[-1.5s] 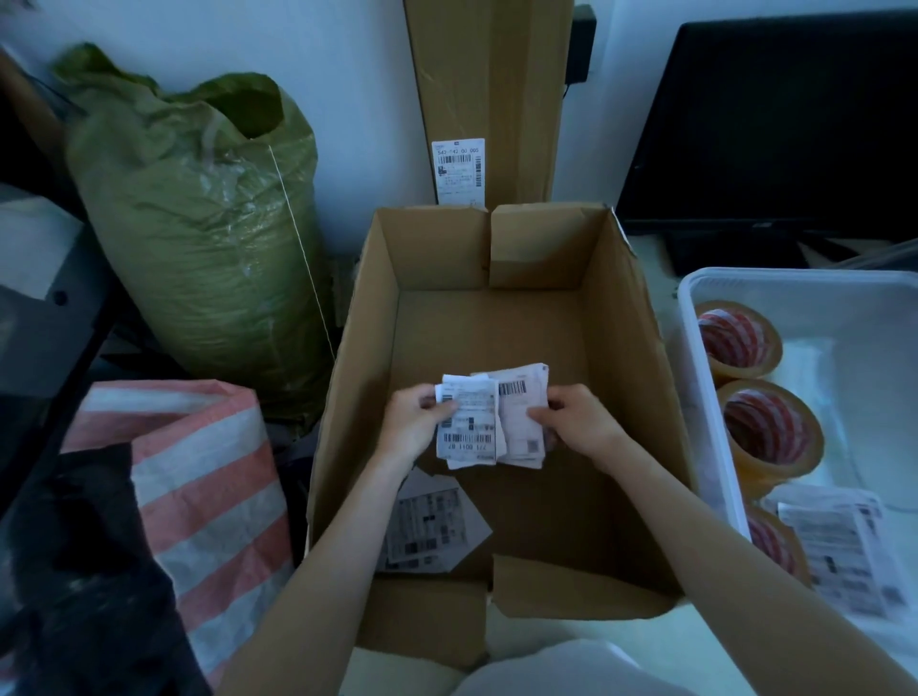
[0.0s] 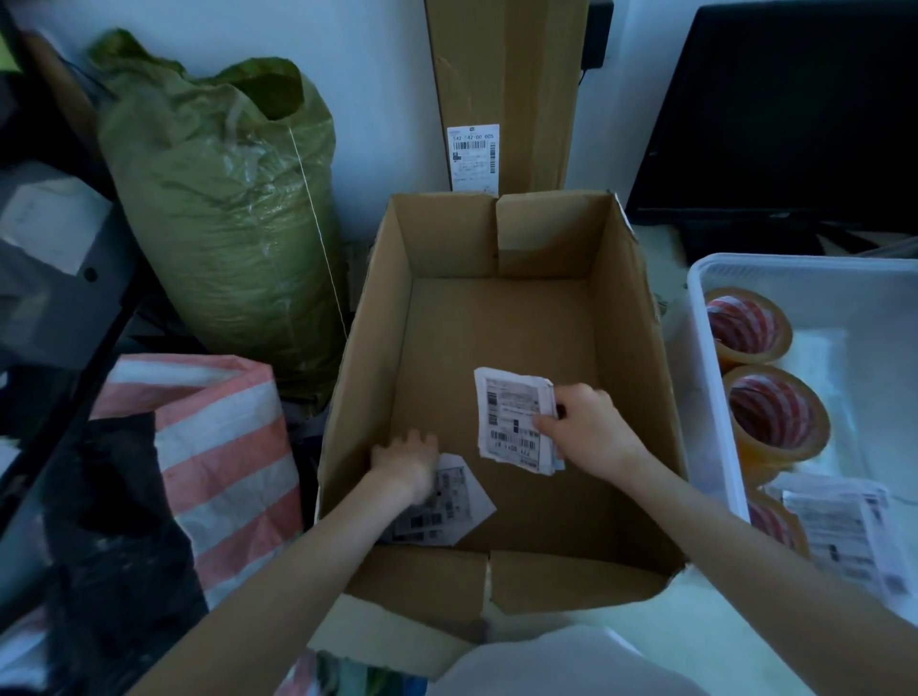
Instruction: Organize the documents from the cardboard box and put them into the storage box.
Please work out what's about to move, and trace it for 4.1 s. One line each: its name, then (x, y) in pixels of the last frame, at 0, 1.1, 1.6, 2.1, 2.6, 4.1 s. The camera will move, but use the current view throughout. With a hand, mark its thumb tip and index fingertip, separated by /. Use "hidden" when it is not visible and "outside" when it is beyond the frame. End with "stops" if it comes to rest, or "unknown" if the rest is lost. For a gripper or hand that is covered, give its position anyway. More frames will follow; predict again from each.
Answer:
stack of shipping labels: (518, 420) (557, 411) (545, 416) (545, 417) (548, 417) (798, 417)
printed shipping label: (435, 507) (488, 394) (539, 417) (540, 418) (544, 418) (823, 428)
shipping label with blank white back: (470, 502) (470, 502) (470, 502) (470, 502) (479, 498) (491, 481)
left hand: (428, 488)/(429, 439) (462, 388)/(464, 391) (489, 404)/(471, 393) (431, 511)/(435, 444) (447, 477)/(452, 470) (758, 415)/(758, 384)
right hand: (537, 414)/(526, 404) (572, 415)/(562, 405) (564, 415)/(552, 405) (564, 417)/(553, 405) (567, 417)/(558, 404) (810, 426)/(820, 433)

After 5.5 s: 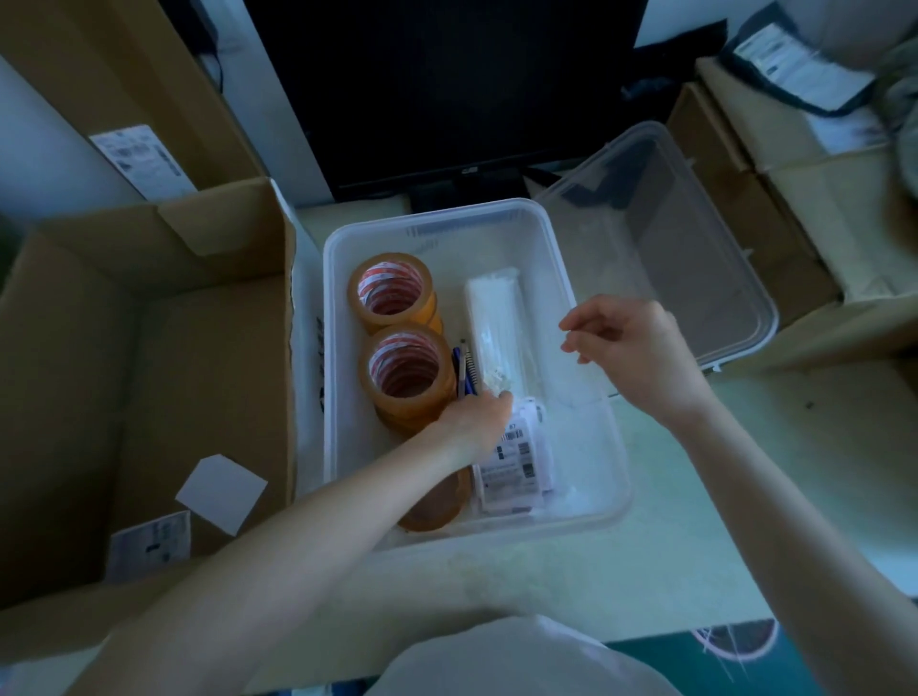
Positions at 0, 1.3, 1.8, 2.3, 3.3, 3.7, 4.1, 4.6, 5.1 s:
shipping label with blank white back: (221, 492) (221, 492) (221, 492) (221, 492) (224, 495) (195, 426) (157, 431) (146, 410) (151, 405)
printed shipping label: (149, 545) (149, 545) (149, 545) (149, 545) (138, 458) (145, 449) (143, 433) (147, 412) (152, 407)
left hand: (482, 421)/(499, 417) (369, 368)/(382, 376) (150, 450)/(163, 445) (144, 520)/(147, 513) (118, 455)/(117, 451) (122, 430)/(132, 435) (135, 417)/(151, 418) (127, 410)/(140, 398) (125, 406)/(136, 405)
right hand: (577, 339)/(563, 330) (474, 359)/(459, 357) (218, 423)/(202, 425) (204, 456)/(205, 443) (238, 487)/(246, 469) (235, 405)/(203, 411) (200, 416)/(161, 428) (163, 426)/(176, 412) (184, 431)/(187, 421)

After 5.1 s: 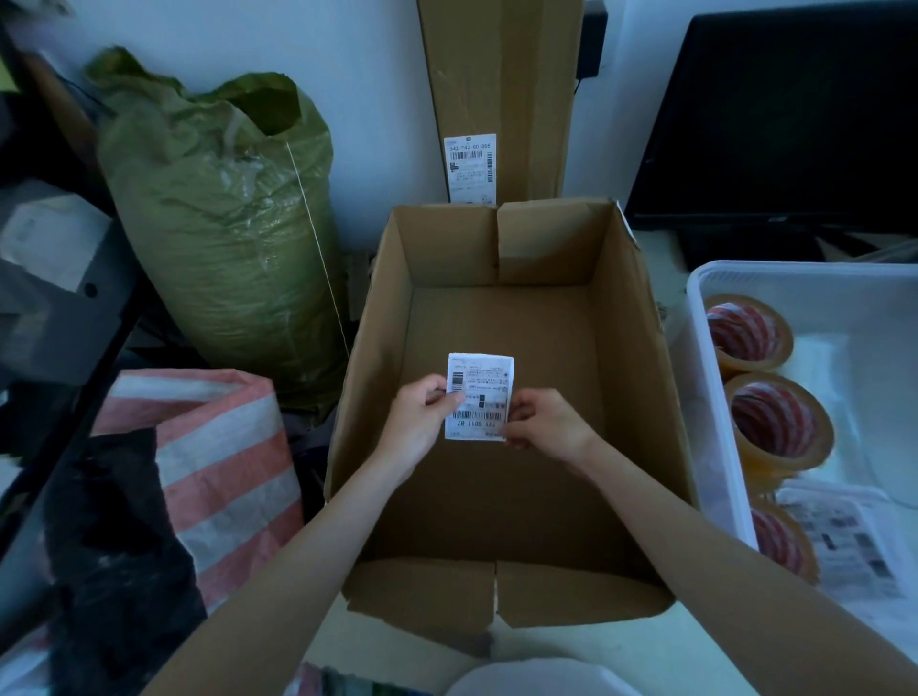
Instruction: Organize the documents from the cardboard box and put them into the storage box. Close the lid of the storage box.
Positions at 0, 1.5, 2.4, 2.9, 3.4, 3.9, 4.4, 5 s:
shipping label with blank white back: (479, 396) (907, 532) (867, 559) (867, 559) (867, 559) (867, 559) hidden hidden
printed shipping label: (476, 397) (896, 531) hidden hidden hidden hidden hidden hidden
clear plastic storage box lid: outside outside outside outside outside outside (906, 441) (906, 439)
left hand: (461, 391)/(465, 392) (857, 477)/(854, 488) outside (907, 460)/outside (909, 422)/outside outside/(838, 369) (813, 490)/(739, 428) (814, 498)/(740, 430)
right hand: (502, 428)/(498, 418) outside outside outside outside outside outside/(908, 577) outside/(908, 598)

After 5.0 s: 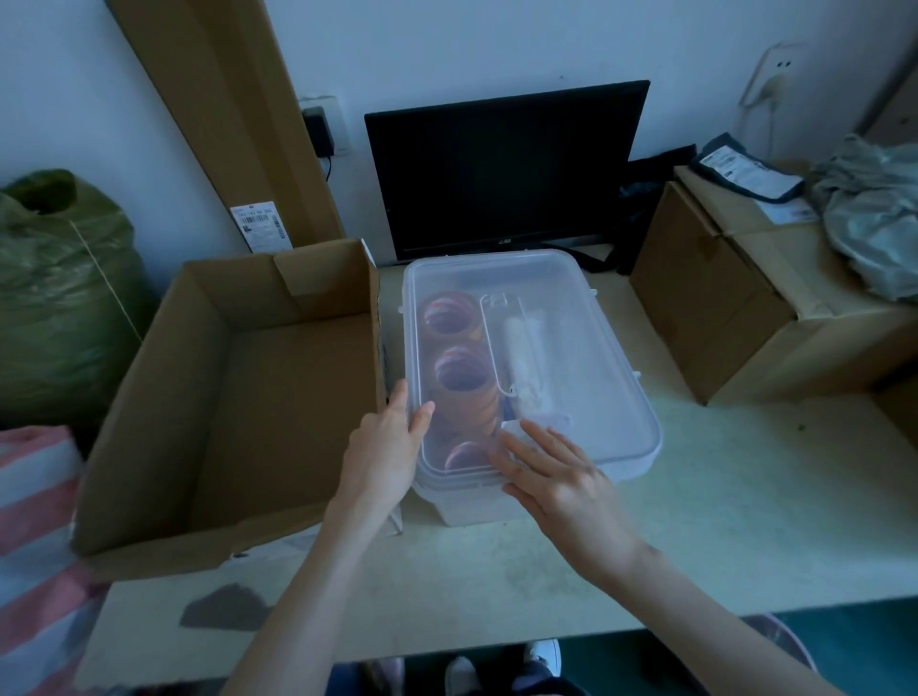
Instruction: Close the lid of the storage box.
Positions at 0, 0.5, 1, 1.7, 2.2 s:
left hand: (429, 398)/(403, 370) (431, 403)/(405, 378) (424, 407)/(404, 378) (427, 418)/(400, 383) (426, 433)/(400, 397)
right hand: (514, 484)/(493, 450) (516, 482)/(487, 451) (557, 419)/(572, 385) (600, 419)/(624, 384) (600, 426)/(618, 390)

